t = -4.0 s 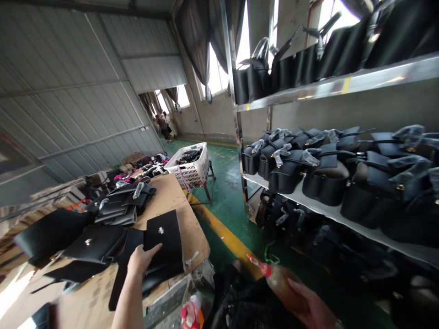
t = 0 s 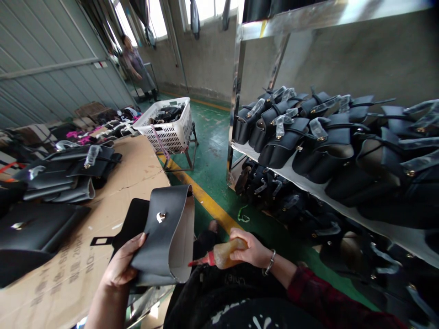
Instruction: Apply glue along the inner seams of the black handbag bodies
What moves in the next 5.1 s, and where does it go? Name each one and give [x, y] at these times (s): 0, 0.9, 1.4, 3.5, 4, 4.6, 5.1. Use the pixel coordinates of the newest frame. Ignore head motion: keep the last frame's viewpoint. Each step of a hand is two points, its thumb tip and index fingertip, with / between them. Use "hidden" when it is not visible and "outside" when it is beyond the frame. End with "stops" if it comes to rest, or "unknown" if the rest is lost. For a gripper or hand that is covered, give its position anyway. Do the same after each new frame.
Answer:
black handbag body with gold clasp: [165, 234] [163, 237] [164, 236] [138, 223] [148, 266] [151, 234] [157, 232]
glue squeeze bottle with red nozzle: [225, 254] [227, 248] [223, 221] hidden [240, 246] [236, 249] [239, 246]
left hand: [154, 236]/[153, 235] [154, 237]/[156, 234] [155, 237]/[156, 234] [97, 211]/[105, 199] [115, 246]/[117, 235] [127, 219]/[132, 201] [155, 211]/[157, 206]
right hand: [230, 258]/[232, 248] [230, 251]/[233, 242] [224, 224]/[229, 218] unknown

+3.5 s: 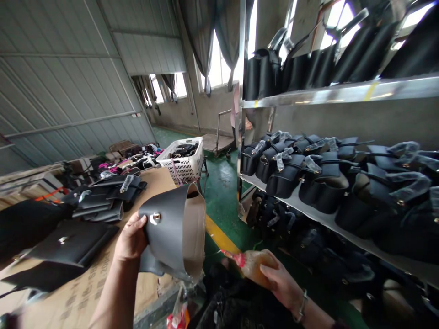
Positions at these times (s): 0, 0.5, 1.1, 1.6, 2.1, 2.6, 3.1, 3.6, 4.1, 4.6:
black handbag body with gold clasp: [171, 233] [175, 275] [175, 250] [180, 248] [182, 216] [174, 249] stops
glue squeeze bottle with red nozzle: hidden [256, 271] [251, 273] [255, 271] [253, 267] [251, 262] [240, 250] [242, 273] [242, 253] [243, 276]
left hand: [149, 218]/[150, 212] [154, 251]/[153, 244] [159, 233]/[163, 219] [181, 228]/[180, 226] [163, 218]/[161, 216] [160, 267]/[160, 265] [161, 264]/[160, 269] [163, 264]/[161, 269] [163, 265]/[163, 268] [165, 266]/[165, 268]

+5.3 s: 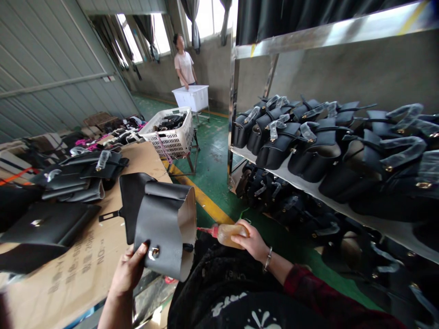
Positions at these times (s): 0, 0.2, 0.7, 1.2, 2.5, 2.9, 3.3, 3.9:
glue squeeze bottle with red nozzle: [230, 235] [226, 239] [225, 250] [230, 241] [228, 243] [228, 251] [232, 239] [229, 245]
right hand: [230, 237]/[234, 232] [227, 242]/[231, 235] [228, 253]/[232, 244] [231, 246]/[236, 242] [231, 247]/[236, 243] [232, 254]/[234, 249] [233, 243]/[238, 239] [233, 250]/[236, 245]

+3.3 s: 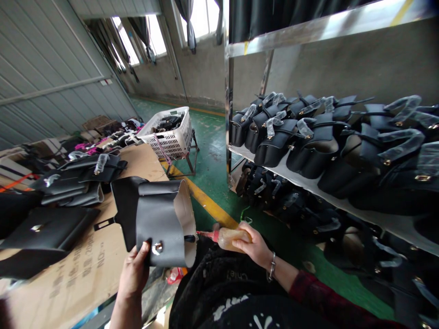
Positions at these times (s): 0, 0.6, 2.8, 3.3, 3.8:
black handbag body with gold clasp: [160, 222] [161, 222] [140, 237] [125, 206] [153, 235]
glue squeeze bottle with red nozzle: [230, 239] [228, 245] hidden [247, 238] [232, 233]
left hand: [148, 242]/[150, 245] [149, 240]/[152, 241] [51, 222]/[99, 214] [89, 230]/[98, 212] [130, 249]/[137, 250]

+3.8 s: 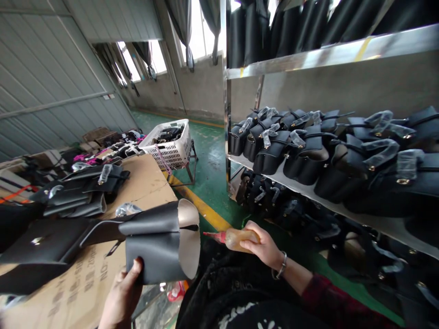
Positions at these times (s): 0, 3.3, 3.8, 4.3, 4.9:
black handbag body with gold clasp: [160, 242] hidden hidden hidden [166, 250]
glue squeeze bottle with red nozzle: [237, 239] [232, 252] [235, 252] [237, 264] [238, 262]
right hand: [240, 242]/[244, 238] [235, 256]/[238, 248] [236, 256]/[239, 248] [240, 266]/[241, 256] [241, 266]/[241, 255]

